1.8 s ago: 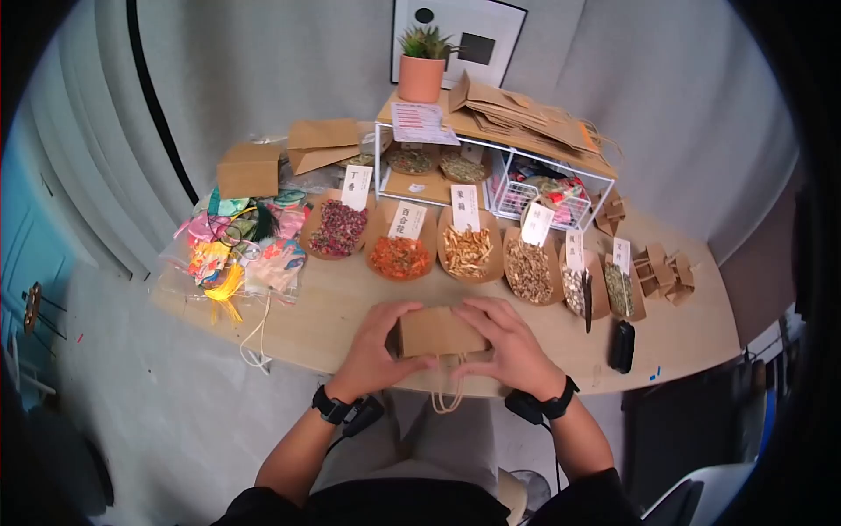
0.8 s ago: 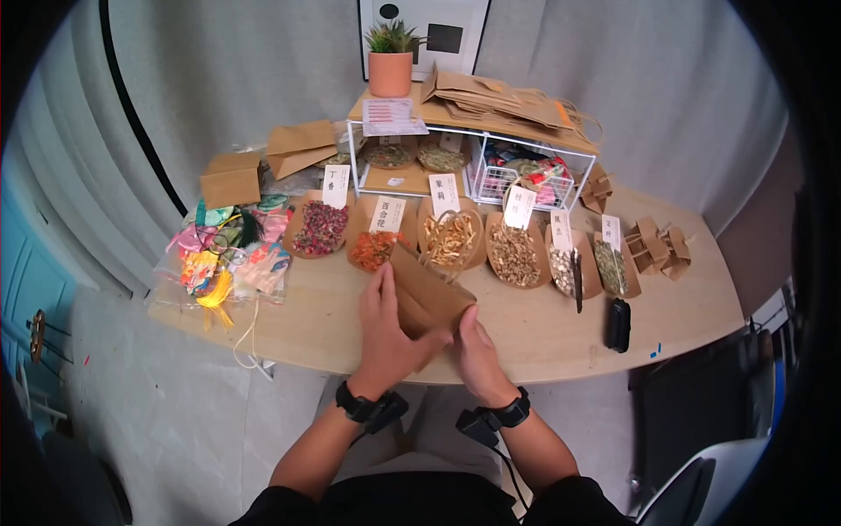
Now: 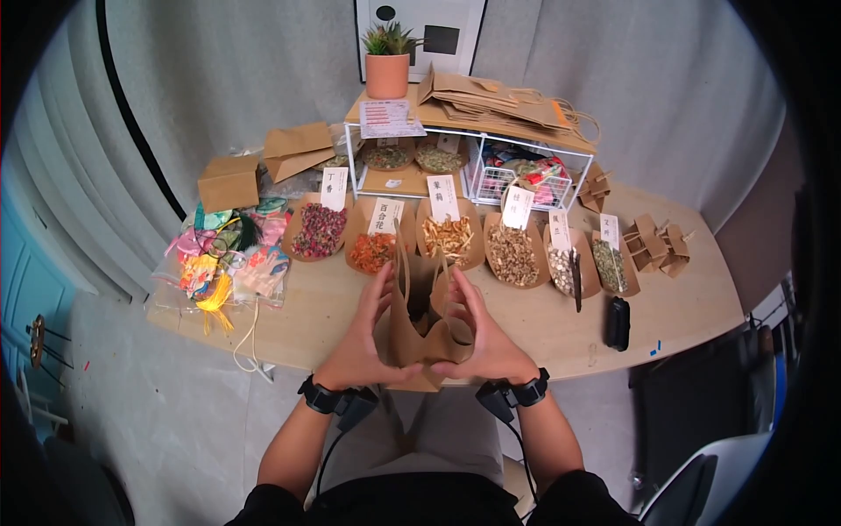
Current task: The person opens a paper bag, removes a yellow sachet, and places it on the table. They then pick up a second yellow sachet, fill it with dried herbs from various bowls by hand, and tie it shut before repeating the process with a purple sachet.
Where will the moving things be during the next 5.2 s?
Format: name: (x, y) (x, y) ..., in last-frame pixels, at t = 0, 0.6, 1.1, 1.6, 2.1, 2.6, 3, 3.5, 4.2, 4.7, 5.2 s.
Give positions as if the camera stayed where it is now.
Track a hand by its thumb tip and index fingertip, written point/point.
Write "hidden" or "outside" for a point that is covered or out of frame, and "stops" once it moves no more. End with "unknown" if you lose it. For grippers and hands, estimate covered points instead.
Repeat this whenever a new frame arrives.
brown paper bag: (423, 322) (424, 328) (403, 307) (411, 318) (400, 319) (407, 325) (402, 331) (381, 317) (359, 305) (381, 289) (392, 296)
yellow tasseled sachet: hidden (411, 313) (394, 299) (402, 318) (384, 314) (394, 322) (405, 331) (469, 252) (478, 317) (472, 309) (472, 309)
left hand: (420, 368)/(385, 264) (425, 375)/(387, 283) (413, 353)/(342, 292) (442, 351)/(370, 331) (440, 347)/(358, 340) (440, 351)/(367, 346) (438, 347)/(354, 339) (424, 339)/(325, 333) (353, 315)/(340, 291) (368, 293)/(363, 281) (378, 332)/(369, 301)
right hand: (433, 371)/(458, 267) (451, 339)/(462, 279) (465, 296)/(480, 269) (466, 309)/(457, 295) (402, 334)/(415, 320) (395, 342)/(403, 329) (417, 310)/(433, 309) (601, 121)/(564, 139) (505, 270)/(502, 277) (425, 330)/(437, 282) (435, 316)/(432, 293)

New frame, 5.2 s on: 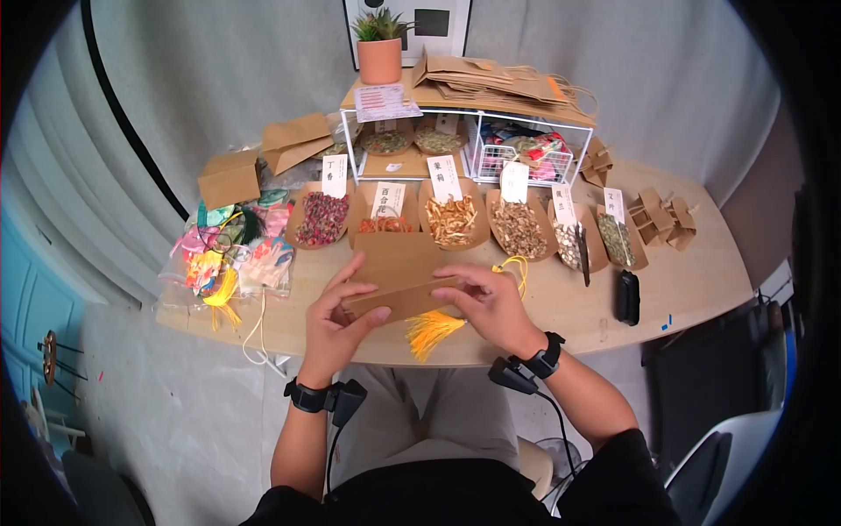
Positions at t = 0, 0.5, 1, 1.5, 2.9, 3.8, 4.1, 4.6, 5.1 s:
brown paper bag: (397, 276) (402, 286) (400, 275) (401, 269) (415, 273) (486, 65) stops
yellow tasseled sachet: (453, 309) (453, 309) (453, 309) (453, 309) (453, 309) (453, 309) (453, 309) (487, 277) (450, 281)
left hand: (384, 314)/(374, 283) (374, 323)/(381, 312) (392, 318)/(389, 289) (412, 324)/(393, 285) (391, 287)/(393, 252) (349, 300)/(351, 298) (351, 301)/(353, 302) (411, 326)/(410, 309) (448, 317)/(436, 273)
right hand: (442, 294)/(437, 271) (449, 310)/(431, 300) (462, 321)/(437, 316) (427, 317)/(421, 298) (466, 228)/(458, 239) (514, 73)/(529, 75) (515, 159)/(518, 166) (480, 320)/(500, 271) (451, 323)/(464, 287)

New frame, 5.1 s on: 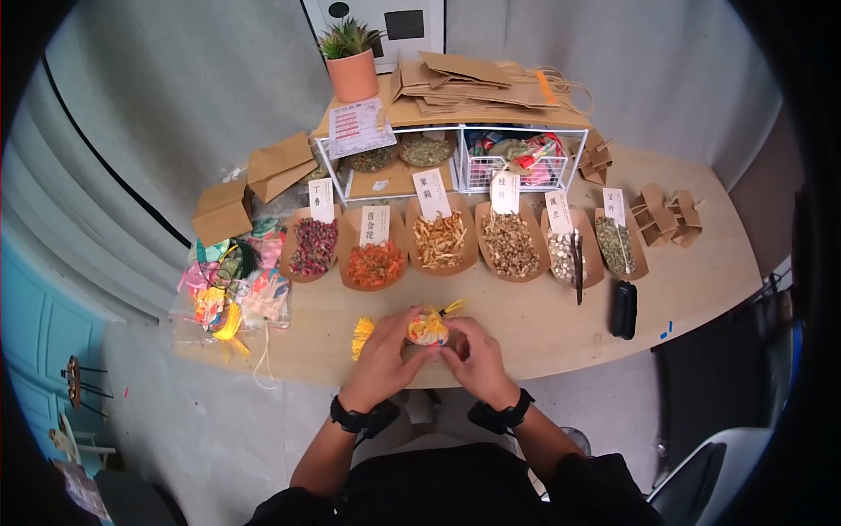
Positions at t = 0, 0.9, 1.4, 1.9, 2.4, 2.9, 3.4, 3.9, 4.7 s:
yellow tasseled sachet: (426, 329) (439, 331) (448, 334) (439, 329) (337, 348) stops
brown paper bag: (221, 213) (221, 213) (221, 213) (225, 211) (206, 237) (398, 291) (420, 301) (427, 304) (433, 329)
left hand: (432, 350)/(418, 310) (440, 358)/(435, 339) (440, 343)/(440, 326) (209, 229)/(204, 199) (192, 276)/(186, 255) (372, 355)/(347, 323) (380, 348)/(360, 316) (372, 367)/(389, 364) (412, 368)/(404, 342)
right hand: (437, 352)/(448, 319) (444, 342)/(445, 322) (453, 336)/(452, 314) (466, 326)/(468, 300) (485, 327)/(501, 304) (427, 343)/(430, 330) (445, 350)/(452, 340) (450, 361)/(433, 351) (436, 375)/(434, 344)

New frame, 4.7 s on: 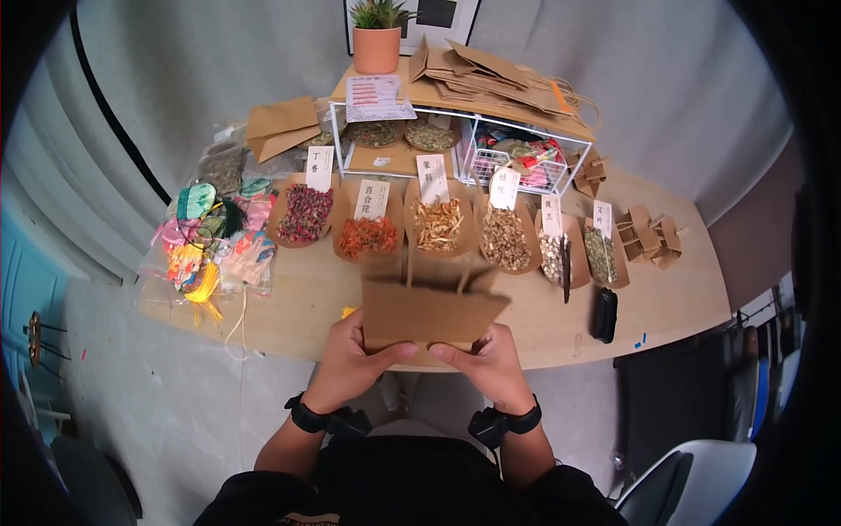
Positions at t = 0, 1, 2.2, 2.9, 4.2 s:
brown paper bag: (428, 309) (417, 292) (420, 356) (493, 55) (489, 58)
brown paper bag: (282, 128) (282, 128) (282, 128) (282, 128) (248, 115)
left hand: (414, 344)/(406, 316) (412, 329)/(418, 316) (425, 329)/(412, 314) (332, 307)/(329, 308) (223, 126)/(222, 121)
right hand: (434, 355)/(434, 323) (437, 322)/(434, 321) (462, 306)/(461, 310) (528, 49)/(535, 63) (517, 260)/(516, 286)

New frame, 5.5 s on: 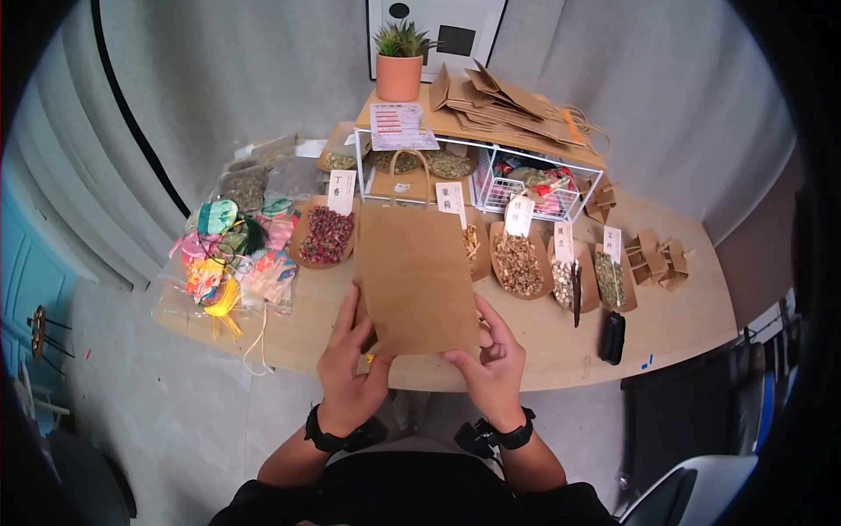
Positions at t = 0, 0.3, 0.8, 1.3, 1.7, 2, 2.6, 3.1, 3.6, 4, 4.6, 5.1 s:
brown paper bag: (415, 280) (421, 284) (436, 282) (430, 321) (438, 321) (437, 327) (443, 313) (430, 283) (423, 254) (421, 266) (425, 271) (427, 320)
left hand: (394, 346)/(371, 305) (386, 351)/(371, 320) (395, 342)/(372, 311) (397, 365)/(381, 346) (397, 351)/(386, 326) (393, 355)/(387, 327) (378, 339)/(370, 309) (369, 304)/(367, 295) (383, 322)/(374, 301) (396, 324)/(380, 310) (395, 330)/(396, 320) (405, 353)/(413, 336)
right hand: (442, 350)/(475, 294) (455, 349)/(463, 320) (457, 351)/(490, 316) (488, 315)/(505, 309) (494, 331)/(513, 324) (499, 337)/(521, 330) (500, 336)/(525, 329) (500, 336)/(549, 297) (453, 324)/(454, 312) (453, 323)/(454, 316) (441, 333)/(445, 312) (447, 357)/(435, 340)

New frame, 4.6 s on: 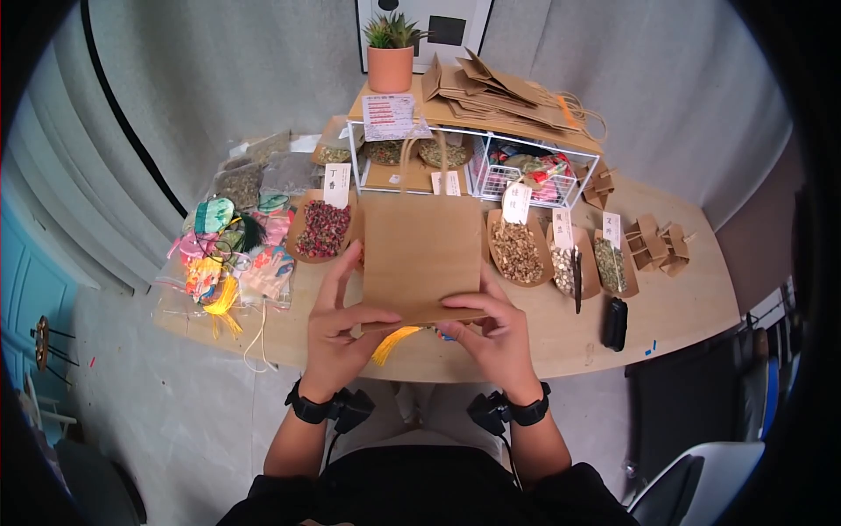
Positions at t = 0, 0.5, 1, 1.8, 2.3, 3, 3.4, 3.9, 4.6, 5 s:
brown paper bag: (422, 259) (425, 309) (434, 293) (438, 294) (434, 281) (449, 299) (451, 336) (533, 107) (513, 85) (501, 83)
left hand: (393, 320)/(393, 310) (404, 343)/(411, 325) (407, 350)/(408, 336) (423, 333)/(418, 303) (418, 307)/(414, 302) (435, 340)/(444, 275) (430, 345)/(449, 310) (488, 64)/(458, 53) (502, 83)/(482, 77) (491, 99)/(476, 89)
right hand: (440, 322)/(443, 300) (446, 345)/(434, 329) (456, 362)/(438, 341) (460, 315)/(457, 300) (459, 297)/(481, 277) (457, 368)/(459, 268) (478, 276)/(536, 202) (589, 86)/(593, 89) (527, 83)/(536, 97) (513, 91)/(529, 76)

